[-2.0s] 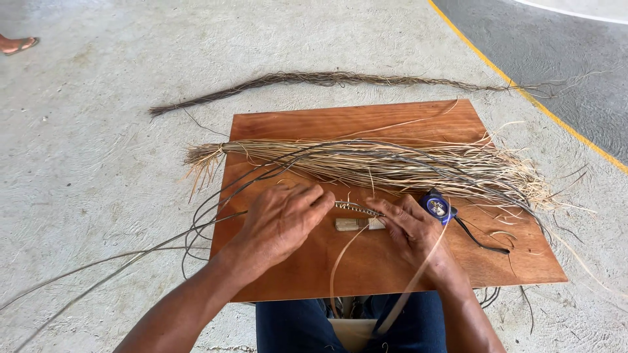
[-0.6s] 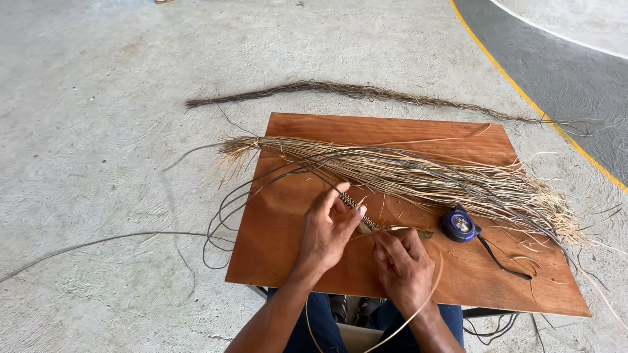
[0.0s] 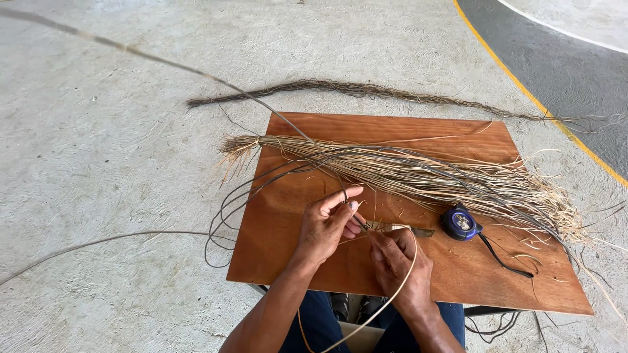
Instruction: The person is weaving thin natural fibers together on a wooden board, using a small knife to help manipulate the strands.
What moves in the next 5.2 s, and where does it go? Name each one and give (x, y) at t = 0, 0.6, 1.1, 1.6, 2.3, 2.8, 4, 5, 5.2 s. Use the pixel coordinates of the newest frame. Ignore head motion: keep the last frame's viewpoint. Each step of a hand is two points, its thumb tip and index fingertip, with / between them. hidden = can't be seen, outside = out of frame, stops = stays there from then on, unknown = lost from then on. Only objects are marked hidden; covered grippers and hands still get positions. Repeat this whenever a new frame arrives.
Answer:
black and tan woven fiber band: (369, 225) (365, 215) (366, 221) (366, 220) (369, 218) (402, 226) (390, 210) (399, 189) (397, 186)
thin pale weaving strand: (383, 308) (372, 324) (364, 322) (377, 338) (439, 351) (425, 347) (419, 166) (384, 105) (398, 108)
left hand: (354, 202)/(359, 188) (356, 199)/(353, 190) (348, 200)/(351, 189) (340, 195)/(345, 185) (327, 199)/(330, 196) (379, 230)/(384, 222) (372, 220)/(378, 211) (375, 202)/(393, 181) (372, 200)/(390, 179)
right hand: (374, 246)/(371, 232) (384, 248)/(381, 234) (386, 250)/(381, 238) (391, 250)/(386, 238) (402, 241)/(400, 235) (414, 232)/(416, 224) (401, 213)/(403, 213) (395, 213)/(397, 205) (411, 224)/(416, 220)

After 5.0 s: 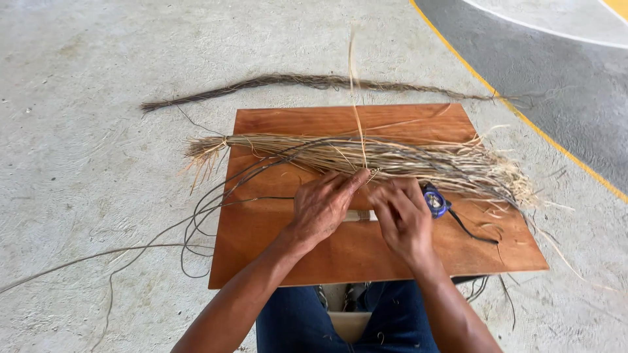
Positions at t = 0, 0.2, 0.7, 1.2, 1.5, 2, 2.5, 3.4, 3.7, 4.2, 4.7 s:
black and tan woven fiber band: (374, 174) (372, 171) (360, 174) (373, 184) (372, 185) (370, 184) (369, 183) (374, 175) (371, 172) (378, 182) (372, 185)
thin pale weaving strand: (353, 93) (366, 95) (362, 224) (399, 294) (402, 289) (401, 273) (402, 260) (402, 154) (463, 207) (391, 311) (425, 310)
left hand: (352, 188)/(368, 166) (350, 187)/(365, 164) (344, 181)/(353, 167) (356, 199)/(361, 184) (358, 201)/(363, 185) (356, 196)/(361, 186) (354, 191)/(357, 184) (353, 188)/(367, 169) (351, 181)/(364, 161) (357, 192)/(359, 185) (355, 192)/(360, 186)
right hand: (372, 196)/(374, 187) (388, 204)/(392, 201) (487, 242)/(474, 217) (382, 174)/(380, 170) (377, 180)/(376, 175) (379, 185)/(377, 174) (376, 189)/(382, 185) (373, 207)/(363, 196) (419, 231)/(410, 231) (402, 191)/(402, 177) (371, 205)/(374, 190)

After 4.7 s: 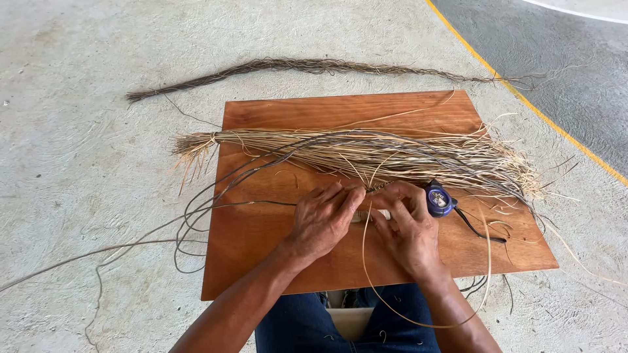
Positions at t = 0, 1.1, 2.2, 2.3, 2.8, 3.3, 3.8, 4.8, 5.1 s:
black and tan woven fiber band: (373, 190) (372, 183) (386, 185) (388, 193) (380, 196) (382, 196) (374, 194) (366, 186) (368, 186)
thin pale weaving strand: (432, 327) (343, 127) (377, 168) (371, 262) (412, 280) (408, 280) (422, 274) (412, 180) (375, 141)
blue-handled small tool: hidden hidden (563, 330) (444, 267) (407, 228) (407, 226) hidden hidden hidden
left hand: (355, 197)/(360, 192) (353, 199)/(369, 173) (357, 199)/(380, 180) (357, 208)/(382, 189) (358, 205)/(368, 192) (358, 208)/(368, 193) (357, 205)/(365, 194) (352, 195)/(356, 184) (350, 192)/(352, 185)
right hand: (372, 212)/(376, 196) (368, 198)/(373, 187) (464, 255)/(458, 249) (447, 235)/(437, 225) (386, 187)/(383, 178) (392, 182)/(394, 175) (383, 193)/(381, 181) (369, 218)/(359, 204) (375, 214)/(366, 208)

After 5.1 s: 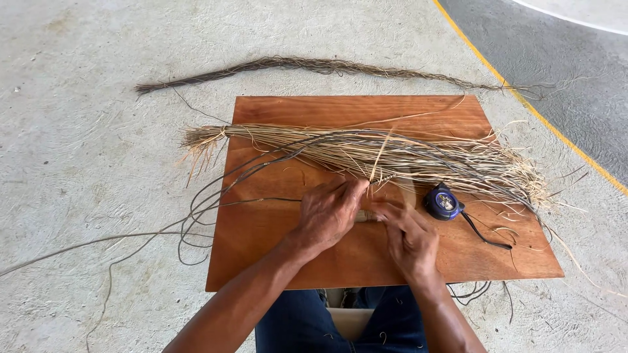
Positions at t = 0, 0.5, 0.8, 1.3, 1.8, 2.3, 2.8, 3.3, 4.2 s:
black and tan woven fiber band: (378, 185) (384, 186) (402, 205) (368, 181) (378, 176) (388, 205) (391, 200) (391, 200) (385, 197)
thin pale weaving strand: (388, 140) (398, 154) (407, 168) (341, 123) (374, 202) (408, 274) (411, 284) (405, 293) (398, 304)
blue-handled small tool: hidden (419, 244) (428, 186) (424, 205) (420, 222) (417, 237) hidden hidden hidden
left hand: (359, 190)/(362, 183) (361, 196)/(364, 195) (368, 212)/(393, 202) (362, 189)/(372, 169) (362, 186)/(373, 173) (371, 210)/(381, 196) (373, 210)/(376, 201) (372, 210)/(377, 200) (372, 203)/(375, 197)
right hand: (384, 212)/(375, 206) (435, 219)/(423, 222) (430, 135)/(425, 130) (373, 193)/(372, 183) (512, 258)/(513, 247) (389, 187)/(386, 180) (398, 191)/(393, 185) (397, 191)/(393, 185) (384, 192)/(382, 186)

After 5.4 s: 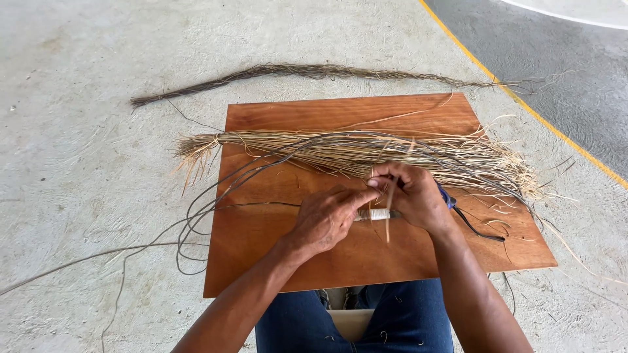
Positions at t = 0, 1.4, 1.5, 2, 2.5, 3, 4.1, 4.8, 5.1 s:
black and tan woven fiber band: (380, 197) (364, 199) (365, 199) (375, 203) (378, 185) (377, 179) (387, 200) (379, 198) (376, 201)
thin pale weaving strand: (390, 201) (390, 145) (395, 143) (420, 125) (350, 132) (361, 152) (397, 247) (402, 286) (409, 280)
left hand: (357, 204)/(374, 190) (358, 203)/(361, 196) (359, 204)/(360, 197) (361, 208)/(367, 198) (353, 200)/(370, 182) (351, 196)/(366, 171) (357, 211)/(382, 195) (358, 213)/(367, 204) (360, 209)/(365, 201)
right hand: (375, 181)/(372, 174) (375, 202)/(373, 195) (380, 197)/(379, 194) (380, 187)/(378, 184) (384, 187)/(384, 180) (378, 213)/(382, 204) (386, 184)/(383, 175) (389, 191)/(387, 184) (381, 197)/(379, 186)

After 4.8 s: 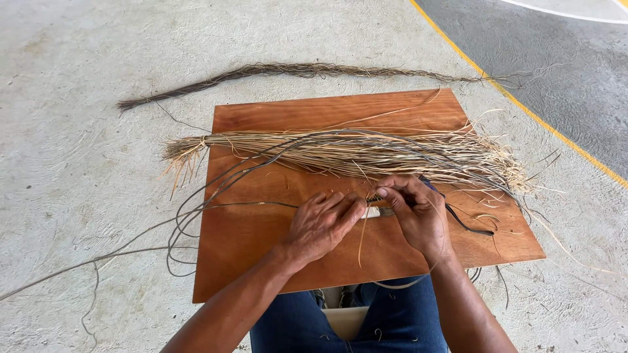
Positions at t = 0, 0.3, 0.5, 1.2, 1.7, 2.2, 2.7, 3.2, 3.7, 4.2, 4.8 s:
black and tan woven fiber band: (374, 199) (371, 202) (376, 186) (375, 201) (355, 197) (372, 192) (365, 202) (370, 197) (369, 182) (376, 205) (374, 199)
thin pale weaving strand: (397, 286) (404, 280) (377, 141) (380, 153) (367, 158) (436, 205) (403, 129) (375, 165) (360, 172) (367, 236) (404, 262)
blue-handled small tool: hidden hidden (424, 220) hidden hidden (414, 254) (434, 259) (455, 265) (477, 271) hidden hidden
left hand: (353, 214)/(362, 205) (355, 210)/(360, 202) (348, 195)/(355, 187) (357, 207)/(366, 194) (345, 202)/(362, 182) (350, 196)/(357, 183) (356, 203)/(355, 200) (354, 204)/(369, 186) (347, 196)/(362, 177) (357, 212)/(365, 206) (353, 210)/(360, 201)
right hand: (383, 192)/(381, 185) (375, 197)/(373, 187) (414, 180)/(417, 163) (377, 184)/(375, 184) (364, 203)/(363, 191) (418, 234)/(417, 224) (371, 196)/(369, 190) (384, 190)/(385, 181) (454, 266)/(461, 256) (375, 186)/(370, 179) (376, 192)/(373, 188)

